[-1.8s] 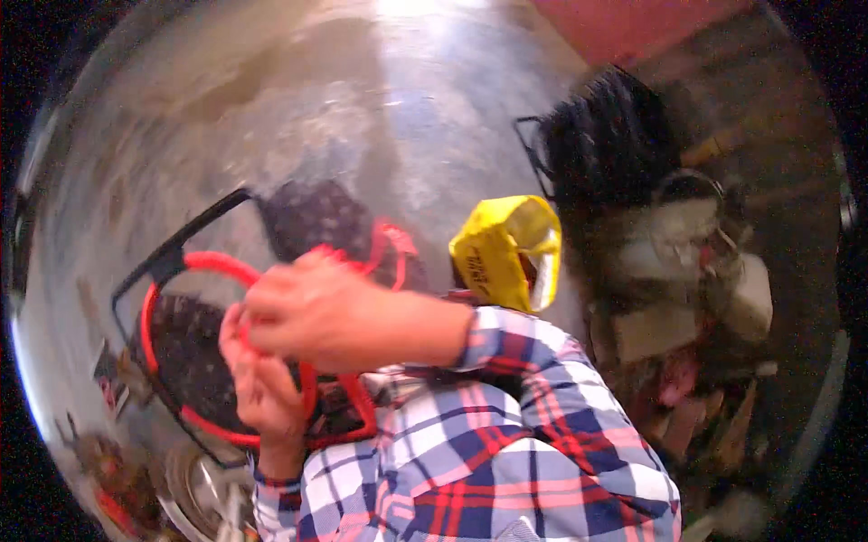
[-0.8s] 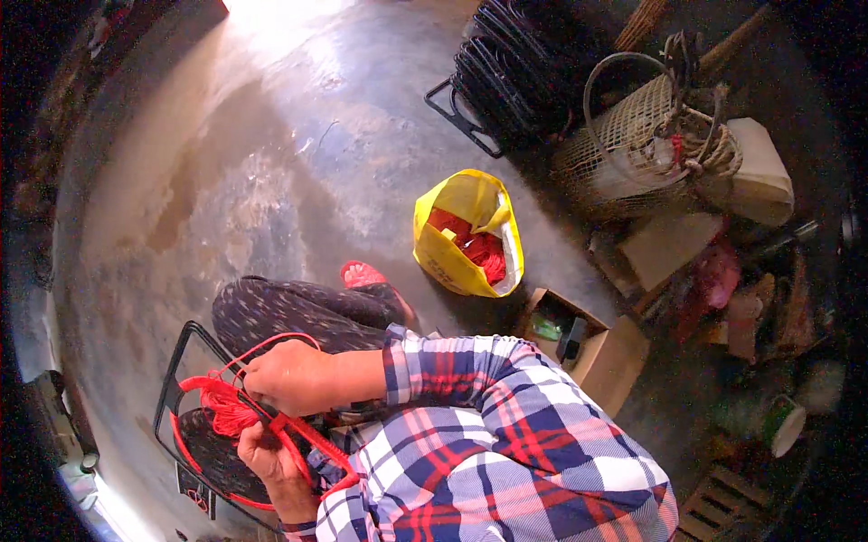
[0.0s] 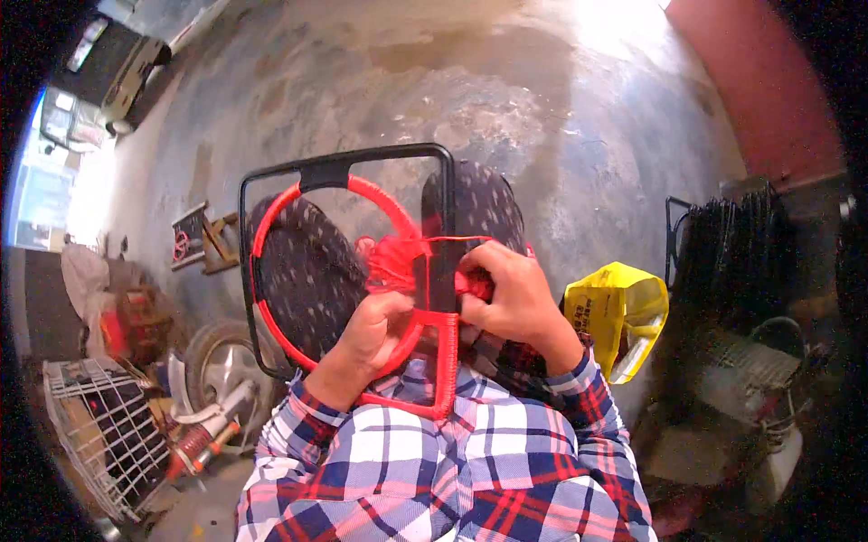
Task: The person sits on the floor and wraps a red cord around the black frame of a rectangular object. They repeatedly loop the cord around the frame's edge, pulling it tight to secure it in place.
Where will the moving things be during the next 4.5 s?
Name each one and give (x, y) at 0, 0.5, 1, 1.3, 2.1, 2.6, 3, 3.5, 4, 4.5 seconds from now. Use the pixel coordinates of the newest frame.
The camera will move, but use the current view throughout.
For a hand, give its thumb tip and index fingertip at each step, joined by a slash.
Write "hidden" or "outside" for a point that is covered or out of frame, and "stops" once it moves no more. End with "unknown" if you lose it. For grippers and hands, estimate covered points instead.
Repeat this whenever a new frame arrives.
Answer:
bundle of red cord: (404, 267) (652, 352) (505, 314) (597, 318) (513, 315) (529, 324) (558, 328) (693, 303) (489, 313) (407, 276)
left hand: (410, 298)/(441, 288) (418, 302)/(436, 272) (426, 314)/(436, 286) (427, 313)/(430, 293) (430, 312)/(422, 305) (431, 312)/(423, 310) (422, 293)/(433, 284) (412, 284)/(440, 280) (389, 268)/(435, 263) (367, 266)/(382, 266)
right hand: (470, 295)/(472, 269) (709, 321)/(679, 305) (492, 321)/(493, 297) (589, 314)/(599, 284) (488, 315)/(501, 295) (504, 323)/(516, 301) (550, 305)/(560, 282) (733, 288)/(728, 276) (485, 332)/(482, 243) (485, 286)/(484, 243)

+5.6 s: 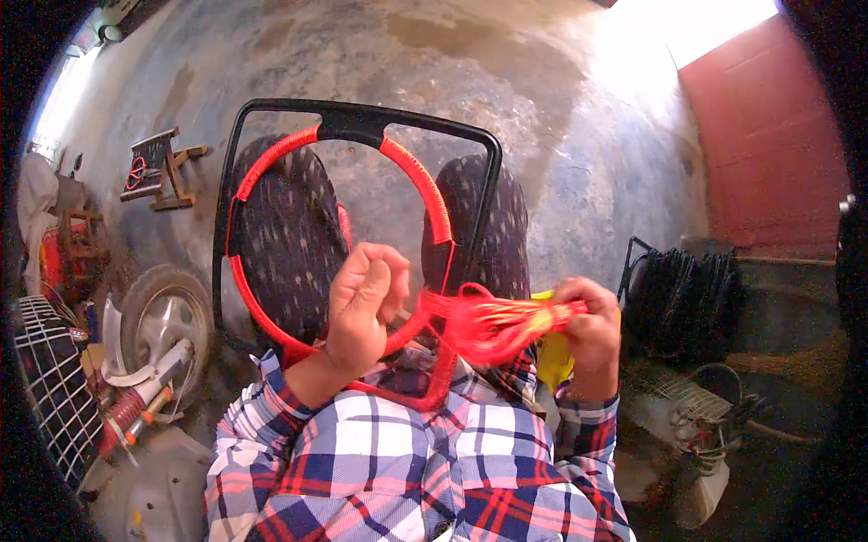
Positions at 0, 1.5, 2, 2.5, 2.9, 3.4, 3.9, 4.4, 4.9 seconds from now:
bundle of red cord: (505, 324) (540, 324) (528, 333) (518, 333) (513, 343) (537, 343) (556, 319) (527, 322) (506, 248)
left hand: (377, 259)/(400, 266) (416, 291)/(440, 275) (415, 289)/(429, 289) (419, 293)/(427, 295) (417, 305)/(423, 298) (432, 297)/(454, 283) (430, 284)/(444, 301) (435, 284)/(445, 301) (415, 267)/(421, 235)
right hand: (571, 322)/(557, 306) (503, 323)/(513, 323) (556, 290)/(543, 309) (513, 293)/(512, 304) (509, 306)/(510, 320) (546, 308)/(539, 312) (535, 300)/(529, 284) (492, 323)/(502, 315) (446, 290)/(431, 257)

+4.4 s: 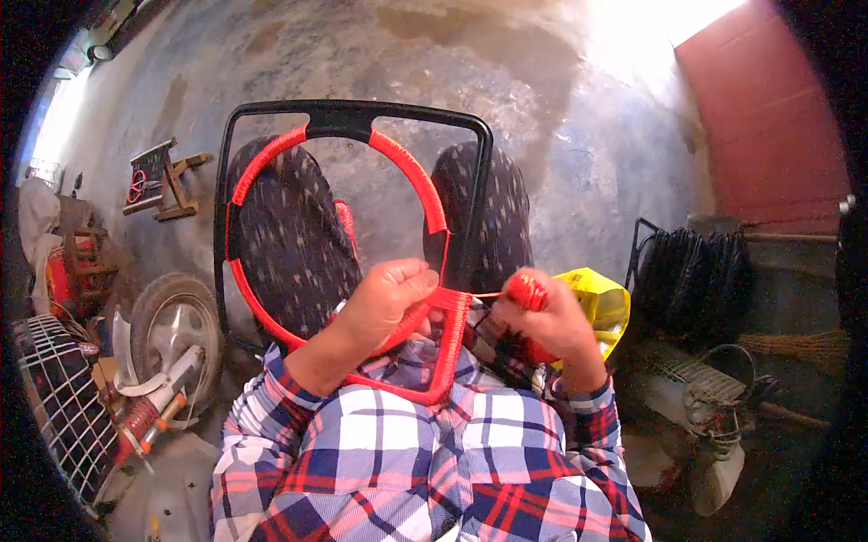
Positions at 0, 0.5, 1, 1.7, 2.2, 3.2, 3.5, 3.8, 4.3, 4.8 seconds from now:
bundle of red cord: (532, 309) (504, 232) (406, 233) (644, 341) (515, 299) (539, 318) (540, 321) (607, 320) (637, 314) (487, 324)
left hand: (434, 274)/(446, 291) (410, 257)/(415, 224) (435, 287)/(444, 241) (430, 265)/(444, 251) (436, 291)/(435, 276) (427, 277)/(436, 268) (428, 273)/(442, 281) (429, 274)/(440, 279) (430, 269)/(447, 266) (410, 249)/(448, 238)
right hand: (496, 311)/(507, 303) (445, 280)/(426, 247) (469, 301)/(471, 266) (679, 297)/(653, 304) (496, 302)/(499, 290) (527, 310)/(532, 297) (532, 306)/(534, 293) (621, 280)/(620, 275) (665, 317)/(662, 285) (475, 309)/(481, 232)

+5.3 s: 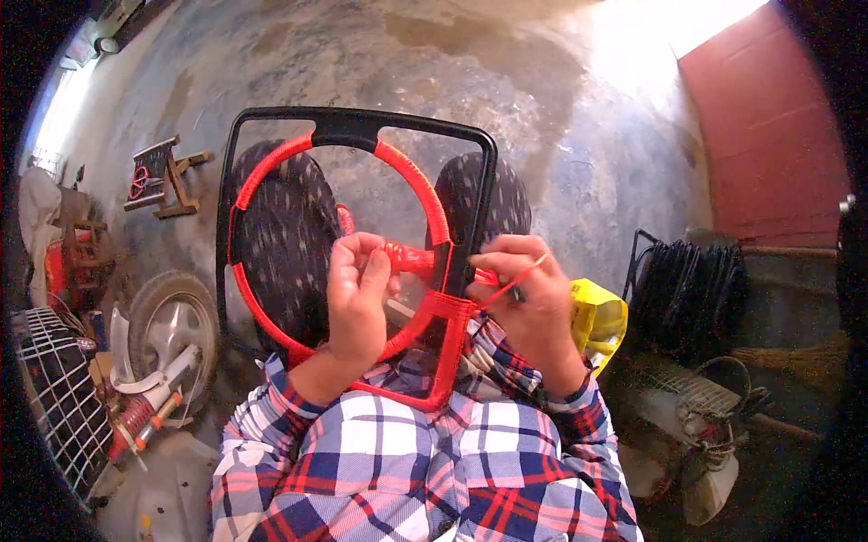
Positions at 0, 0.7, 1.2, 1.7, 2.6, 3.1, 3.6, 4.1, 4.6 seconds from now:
bundle of red cord: (423, 263) (537, 342) (638, 329) (511, 317) (541, 330) (569, 286) (464, 237) (416, 241) (653, 338)
left hand: (381, 250)/(381, 239) (400, 256)/(404, 241) (411, 249)/(440, 242) (415, 275)/(444, 261) (426, 291)/(424, 287) (429, 280)/(439, 277) (421, 277)/(422, 249) (435, 284)/(446, 255) (429, 268)/(446, 253)
right hand: (477, 287)/(482, 257) (550, 341)/(542, 332) (674, 298)/(656, 291) (495, 331)/(491, 312) (520, 321)/(525, 329) (563, 281)/(577, 254) (481, 256)/(500, 210) (482, 297)/(484, 264) (686, 294)/(668, 281)

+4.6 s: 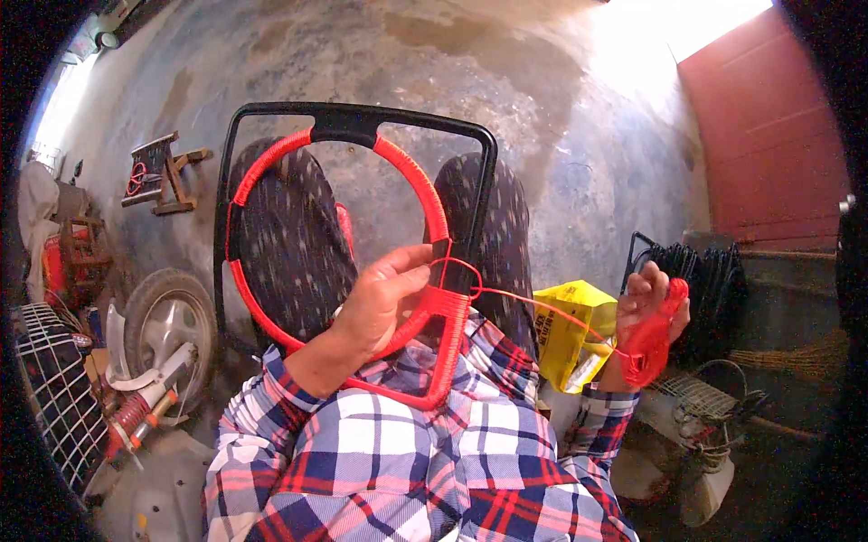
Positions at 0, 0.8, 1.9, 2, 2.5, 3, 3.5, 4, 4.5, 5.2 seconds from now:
bundle of red cord: (650, 339) (541, 331) (666, 332) (657, 320) (479, 321) (466, 291) (419, 266) (506, 303) (529, 306) (628, 284)
left hand: (427, 266)/(443, 252) (434, 293)/(427, 285) (411, 251)/(445, 264) (414, 252)/(443, 264) (402, 246)/(447, 256) (397, 244)/(413, 244) (443, 330)/(434, 277) (407, 251)/(420, 235) (411, 253)/(453, 259) (414, 253)/(459, 259)
right hand: (683, 294)/(665, 282) (518, 322)/(528, 304) (702, 314)/(688, 324) (696, 304)/(685, 310) (482, 341)/(488, 264) (506, 274)/(540, 204) (435, 299)/(427, 247) (520, 315)/(521, 296) (538, 321)/(545, 302) (633, 272)/(635, 269)

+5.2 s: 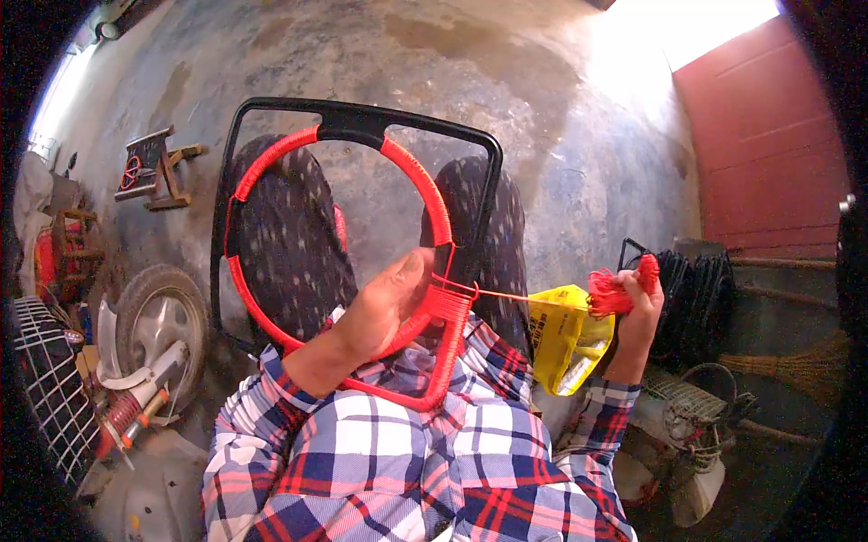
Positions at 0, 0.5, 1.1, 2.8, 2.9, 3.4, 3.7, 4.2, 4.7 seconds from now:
bundle of red cord: (621, 289) (503, 323) (506, 299) (492, 305) stops
left hand: (413, 255)/(456, 262) (423, 298)/(461, 262) (420, 284)/(454, 278) (418, 308)/(452, 285) (417, 310)/(450, 286) (420, 304)/(455, 285) (420, 302)/(452, 281) stops
right hand: (626, 276)/(628, 274) (485, 321)/(484, 311) (501, 276)/(500, 280) (474, 309)/(467, 281) (470, 309)/(462, 275) stops

